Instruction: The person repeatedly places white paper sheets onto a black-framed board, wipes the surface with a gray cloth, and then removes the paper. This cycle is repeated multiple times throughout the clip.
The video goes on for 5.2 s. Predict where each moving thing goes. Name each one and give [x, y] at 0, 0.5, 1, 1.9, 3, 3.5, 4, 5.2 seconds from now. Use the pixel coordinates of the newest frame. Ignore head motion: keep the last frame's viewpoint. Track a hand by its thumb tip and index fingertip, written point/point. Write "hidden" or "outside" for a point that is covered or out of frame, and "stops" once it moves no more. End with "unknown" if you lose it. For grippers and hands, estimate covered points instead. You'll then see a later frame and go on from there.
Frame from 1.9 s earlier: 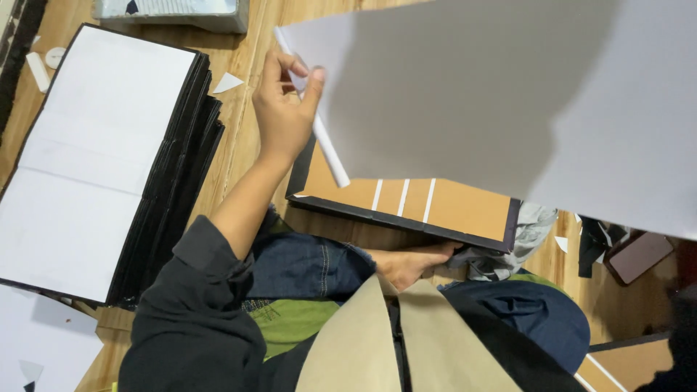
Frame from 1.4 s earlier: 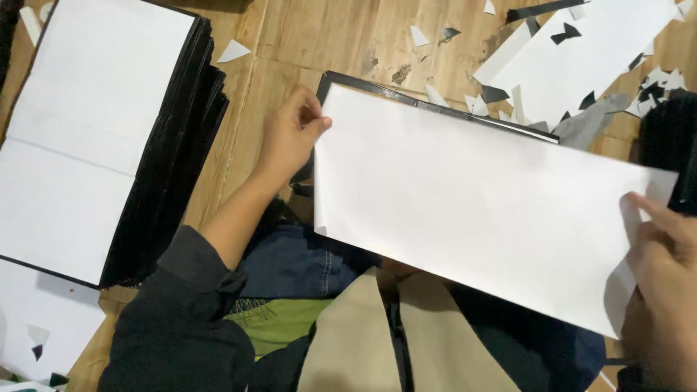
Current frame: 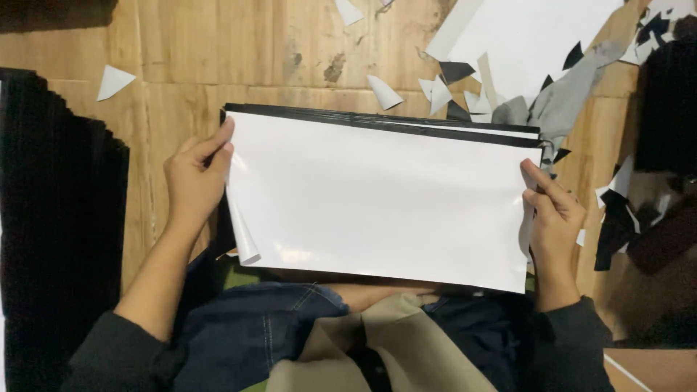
white paper sheet: [381, 201] [375, 201] [373, 199] [388, 193] [371, 185] stops
gray cloth with buttons: [561, 109] [561, 109] [561, 109] [561, 109] [561, 109] [587, 198] [488, 240] [466, 244]
left hand: [227, 147]/[226, 122] [229, 145]/[226, 123] [226, 147]/[225, 123] [227, 141]/[231, 119] [289, 163]/[282, 124] [361, 210]/[348, 158] [360, 212]/[365, 166] [272, 166]/[255, 121]
right hand: [527, 195]/[534, 165] [533, 188]/[537, 159] [532, 189]/[533, 159] [532, 188]/[530, 160] [492, 201]/[517, 164] [598, 214]/[617, 222] [401, 255]/[386, 238] [354, 236]/[372, 254]

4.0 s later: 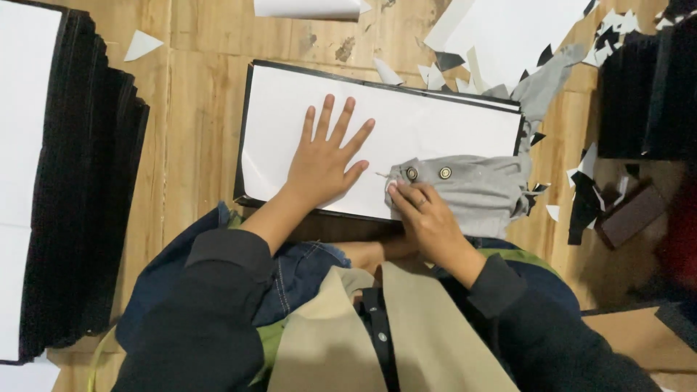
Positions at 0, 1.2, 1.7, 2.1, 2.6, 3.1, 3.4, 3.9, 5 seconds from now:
gray cloth with buttons: [479, 191] [461, 187] [446, 187] [464, 148] [482, 149] [472, 198] [474, 163] [527, 151] [688, 208]
left hand: [368, 162]/[373, 122] [290, 119]/[279, 75] [287, 116]/[275, 72] [283, 118]/[274, 75] [285, 116]/[276, 74] [291, 119]/[278, 77] [349, 142]/[352, 104] [299, 127]/[292, 88] [285, 131]/[280, 90]
right hand: [402, 207]/[389, 191] [362, 183]/[376, 204] [355, 214]/[348, 214] [366, 128]/[362, 124] [393, 93]/[396, 94] [381, 228]/[381, 227] [360, 164]/[352, 130] [477, 146]/[492, 110] outside

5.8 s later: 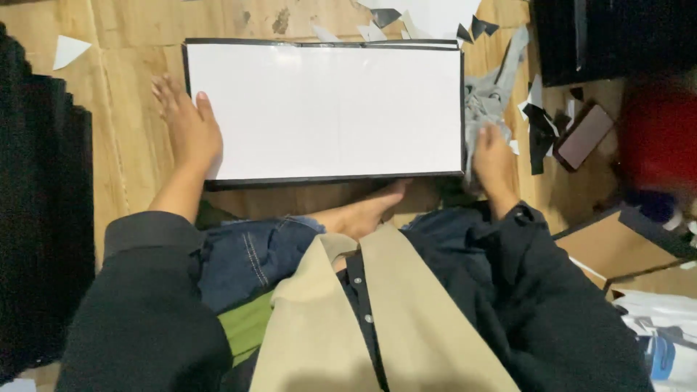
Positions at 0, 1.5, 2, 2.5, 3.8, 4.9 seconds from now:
black-framed brown board with white stripes: hidden hidden hidden hidden [354, 132] [339, 126]
left hand: [207, 101]/[178, 80] [274, 157]/[272, 105] [275, 157]/[273, 106] [240, 120]/[242, 86] [299, 21]/[304, 2] outside

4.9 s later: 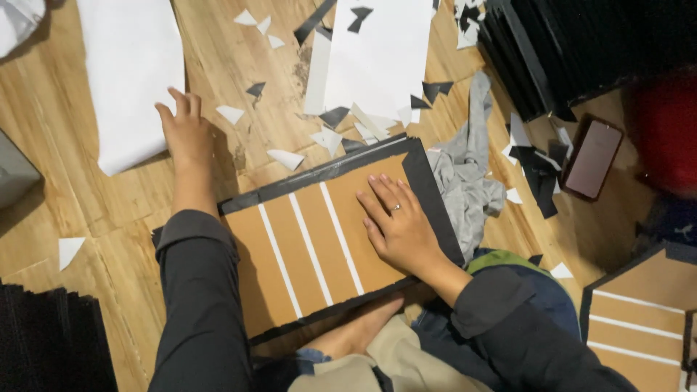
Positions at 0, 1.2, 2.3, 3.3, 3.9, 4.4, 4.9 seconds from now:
white paper sheet: [133, 71] [212, 288] [174, 310] [126, 345] [71, 378] [307, 238] [293, 282]
left hand: [205, 131]/[199, 122] outside outside outside outside [68, 314]/[31, 315] [56, 310]/[22, 344]
right hand: [363, 220]/[355, 195] [353, 158]/[343, 146] [330, 213]/[330, 172] [290, 200]/[285, 161] [348, 160]/[344, 126] unknown

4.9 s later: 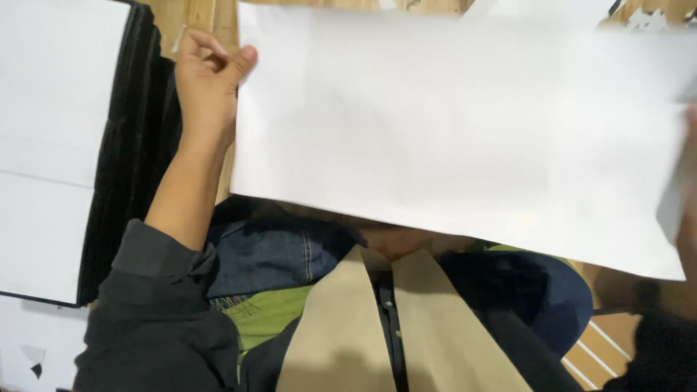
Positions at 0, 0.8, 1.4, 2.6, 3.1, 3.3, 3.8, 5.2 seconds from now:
white paper sheet: [463, 131] [418, 139] [416, 136] [416, 131] [422, 131] [422, 131] [420, 136] [404, 140]
left hand: [255, 51]/[224, 59] [299, 97]/[297, 77] [301, 91]/[299, 71] [300, 85]/[297, 67] [334, 103]/[343, 45] [417, 109]/[420, 83] [420, 91]/[426, 70] [340, 106]/[342, 71]
right hand: [654, 124]/[658, 125] [542, 141]/[538, 122] [542, 139]/[543, 122] [543, 133]/[542, 114] [526, 125]/[550, 90] [439, 160]/[441, 136] [419, 185]/[418, 187] [497, 135]/[526, 108]

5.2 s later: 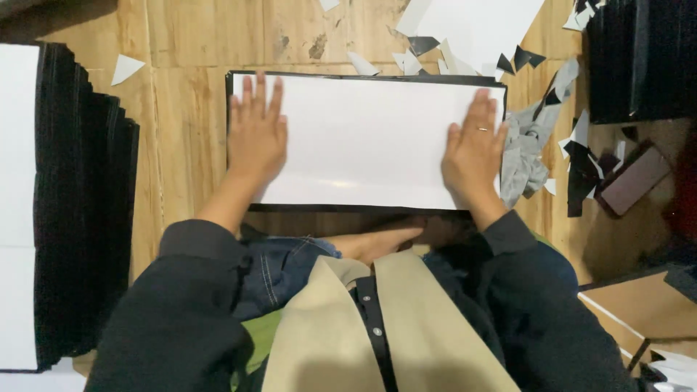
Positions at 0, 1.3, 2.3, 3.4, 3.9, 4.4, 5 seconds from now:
gray cloth with buttons: [528, 147] [516, 123] [491, 129] [505, 132] [522, 141] [545, 160] [405, 110]
left hand: [285, 116]/[282, 79] [343, 157]/[342, 113] [333, 155]/[336, 113] [338, 156]/[333, 109] [276, 137]/[271, 95] [277, 133]/[266, 92] [271, 131]/[260, 91]
right hand: [453, 124]/[478, 91] [474, 169]/[478, 158] [400, 129]/[403, 132] [448, 134]/[474, 97] [477, 181]/[490, 149] [486, 188]/[472, 144] [320, 113]/[319, 81]

